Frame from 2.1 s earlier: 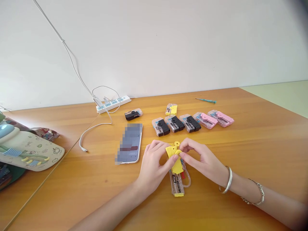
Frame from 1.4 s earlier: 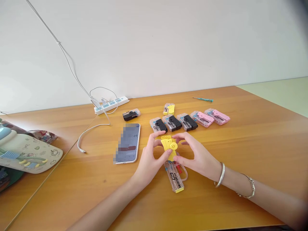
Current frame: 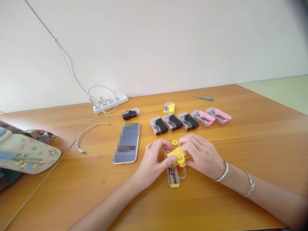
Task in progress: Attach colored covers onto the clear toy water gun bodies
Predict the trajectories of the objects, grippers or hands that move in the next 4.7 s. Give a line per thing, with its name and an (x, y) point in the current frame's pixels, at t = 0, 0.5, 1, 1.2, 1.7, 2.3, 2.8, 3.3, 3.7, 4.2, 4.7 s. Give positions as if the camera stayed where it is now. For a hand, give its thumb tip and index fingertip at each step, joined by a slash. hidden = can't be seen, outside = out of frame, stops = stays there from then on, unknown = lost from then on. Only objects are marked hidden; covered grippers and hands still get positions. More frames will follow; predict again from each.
yellow plastic cover: (177, 155) (171, 143) (169, 140) (167, 138) (172, 137) (170, 139) (172, 141) (178, 141) (183, 131) (180, 133) (178, 145)
clear water gun body: (174, 173) (174, 173) (174, 173) (174, 173) (174, 173) (174, 173) (174, 173) (174, 173) (174, 169) (163, 145) (159, 149)
small yellow round cap: (175, 142) (178, 139) (182, 136) (175, 148) (175, 148) (174, 147) (175, 151) (180, 150) (182, 137) (176, 137) (172, 146)
left hand: (175, 156)/(173, 153) (167, 145)/(168, 152) (163, 141)/(165, 148) (163, 141)/(164, 145) (170, 147)/(171, 147) (171, 150)/(166, 150) (170, 152)/(167, 153) (174, 154)/(174, 150) (180, 167)/(177, 151) (166, 142)/(160, 133) (160, 139)/(158, 134)
right hand: (179, 152)/(183, 157) (183, 140)/(174, 137) (185, 138)/(184, 139) (181, 146)/(180, 148) (178, 148)/(179, 149) (177, 149)/(179, 149) (177, 150)/(178, 155) (179, 143)/(178, 137) (185, 132)/(183, 129) (181, 136)/(179, 134) (176, 151)/(173, 144)

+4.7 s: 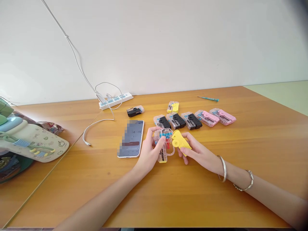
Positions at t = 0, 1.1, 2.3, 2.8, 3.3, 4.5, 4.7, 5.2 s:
yellow plastic cover: (181, 142) (181, 149) (182, 146) (180, 148) (178, 148) (183, 145) (183, 146) (182, 151)
clear water gun body: (164, 144) (167, 154) (165, 150) (166, 153) (165, 152) (172, 147) (172, 147) (170, 144)
small yellow round cap: (176, 143) (176, 153) (177, 148) (175, 151) (173, 151) (177, 147) (177, 149) (175, 151)
left hand: (164, 136)/(162, 131) (168, 140)/(172, 137) (163, 136)/(166, 134) (165, 138)/(167, 136) (163, 138)/(166, 135) (170, 143)/(167, 134) (171, 144)/(168, 135) (172, 145)/(171, 137)
right hand: (179, 148)/(177, 142) (179, 152)/(174, 149) (181, 149)/(178, 140) (179, 151)/(176, 142) (178, 153)/(175, 141) (180, 151)/(182, 130) (181, 151)/(182, 128) (182, 158)/(179, 134)

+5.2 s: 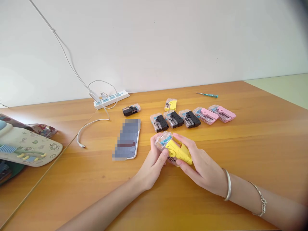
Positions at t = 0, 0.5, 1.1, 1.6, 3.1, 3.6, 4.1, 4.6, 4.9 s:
yellow plastic cover: (179, 152) (179, 153) (183, 159) (186, 161) (192, 99) (190, 101) (188, 103) stops
clear water gun body: (166, 145) (167, 155) (166, 159) (168, 159) (186, 100) (188, 100) stops
small yellow round cap: (172, 153) (178, 146) (180, 152) (180, 153) hidden hidden hidden hidden hidden
yellow plastic cover: (173, 105) (173, 105) (173, 105) (173, 105) (173, 105) (173, 105) (164, 102) (177, 136) (178, 146)
clear water gun body: (168, 104) (168, 104) (168, 104) (168, 104) (168, 104) (168, 104) (163, 100) (173, 144) (170, 152)
left hand: (169, 147)/(167, 137) (182, 171)/(170, 138) (179, 172)/(170, 142) (177, 171)/(172, 145) (167, 163)/(180, 164) (170, 160)/(178, 160) (166, 157)/(174, 159) (165, 141)/(164, 132) (167, 143)/(165, 134)
right hand: (179, 159)/(175, 135) (187, 155)/(173, 155) (177, 171)/(171, 145) (180, 179)/(172, 143) (189, 104)/(196, 97) (174, 103)/(176, 99) (161, 104)/(162, 100) (172, 160)/(170, 146) (172, 171)/(167, 153)

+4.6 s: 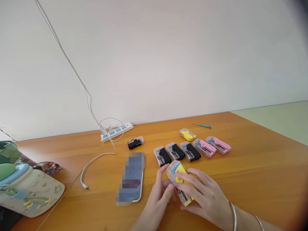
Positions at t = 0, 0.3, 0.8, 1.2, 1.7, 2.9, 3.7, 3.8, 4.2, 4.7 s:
yellow plastic cover: (181, 175) (183, 186) (180, 184) (185, 190) (188, 192) (191, 178) (187, 191) (186, 188) (177, 178) (171, 176)
clear water gun body: (179, 183) (177, 193) (177, 202) (179, 209) (183, 215) (180, 209) outside stops
small yellow round cap: hidden hidden (187, 189) (191, 196) (195, 198) (192, 184) (191, 202) (191, 200) (183, 188) (176, 182)
left hand: (171, 180)/(168, 167) (173, 182)/(170, 170) (174, 185)/(173, 175) (179, 191)/(179, 179) (184, 198)/(181, 181) (181, 197)/(179, 183) (185, 201)/(181, 207) (186, 200)/(184, 207) (179, 188)/(184, 196) (172, 182)/(174, 196)
right hand: (179, 202)/(176, 186) (181, 217)/(174, 193) (194, 189)/(179, 182) (191, 192)/(178, 182) (193, 192)/(178, 181) (192, 178)/(187, 173) (191, 190)/(197, 195) (191, 185)/(195, 191) (188, 188)/(185, 184) (180, 183)/(182, 187)

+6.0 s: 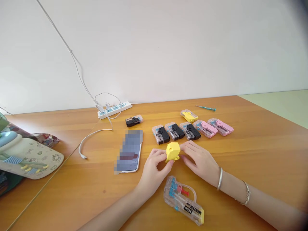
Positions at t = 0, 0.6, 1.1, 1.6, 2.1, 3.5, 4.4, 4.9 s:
yellow plastic cover: (173, 151) (176, 166) (170, 165) (170, 164) (169, 160) (172, 166) (175, 149) (170, 147)
small yellow round cap: (176, 150) (175, 150) (175, 150) (175, 150) (175, 150) (175, 150) (177, 154) (179, 155)
small yellow round cap: hidden hidden (175, 161) (174, 158) (181, 154) (177, 162) hidden hidden
left hand: (172, 160)/(178, 160) (176, 163)/(182, 161) (172, 159)/(166, 170) (171, 159)/(170, 170) (170, 155)/(175, 161) (175, 164)/(176, 168) (173, 157)/(178, 152) (169, 153)/(174, 151)
right hand: (184, 154)/(176, 153) (183, 159)/(176, 157) (178, 159)/(178, 161) (180, 154)/(179, 159) (182, 154)/(179, 153) (178, 163)/(181, 168) (185, 157)/(182, 160) (182, 156)/(178, 157)

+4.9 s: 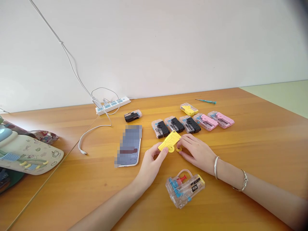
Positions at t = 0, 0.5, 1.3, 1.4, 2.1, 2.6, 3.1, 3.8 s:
yellow plastic cover: (169, 141) (170, 141) (175, 145) (175, 145) (175, 146) stops
small yellow round cap: (179, 149) (179, 152) (176, 154) (176, 154) stops
left hand: (169, 147)/(173, 144) (168, 148)/(172, 146) (174, 153)/(176, 158) (175, 153)/(175, 158) (177, 157)/(176, 160) (178, 157)/(177, 160) (177, 156)/(175, 163) (177, 158)/(172, 165)
right hand: (181, 149)/(178, 150) (182, 151)/(184, 154) (184, 158)/(177, 163) (184, 158)/(178, 163) (178, 154)/(178, 155) (179, 153)/(180, 154) (179, 153)/(179, 152) (181, 153)/(181, 155)

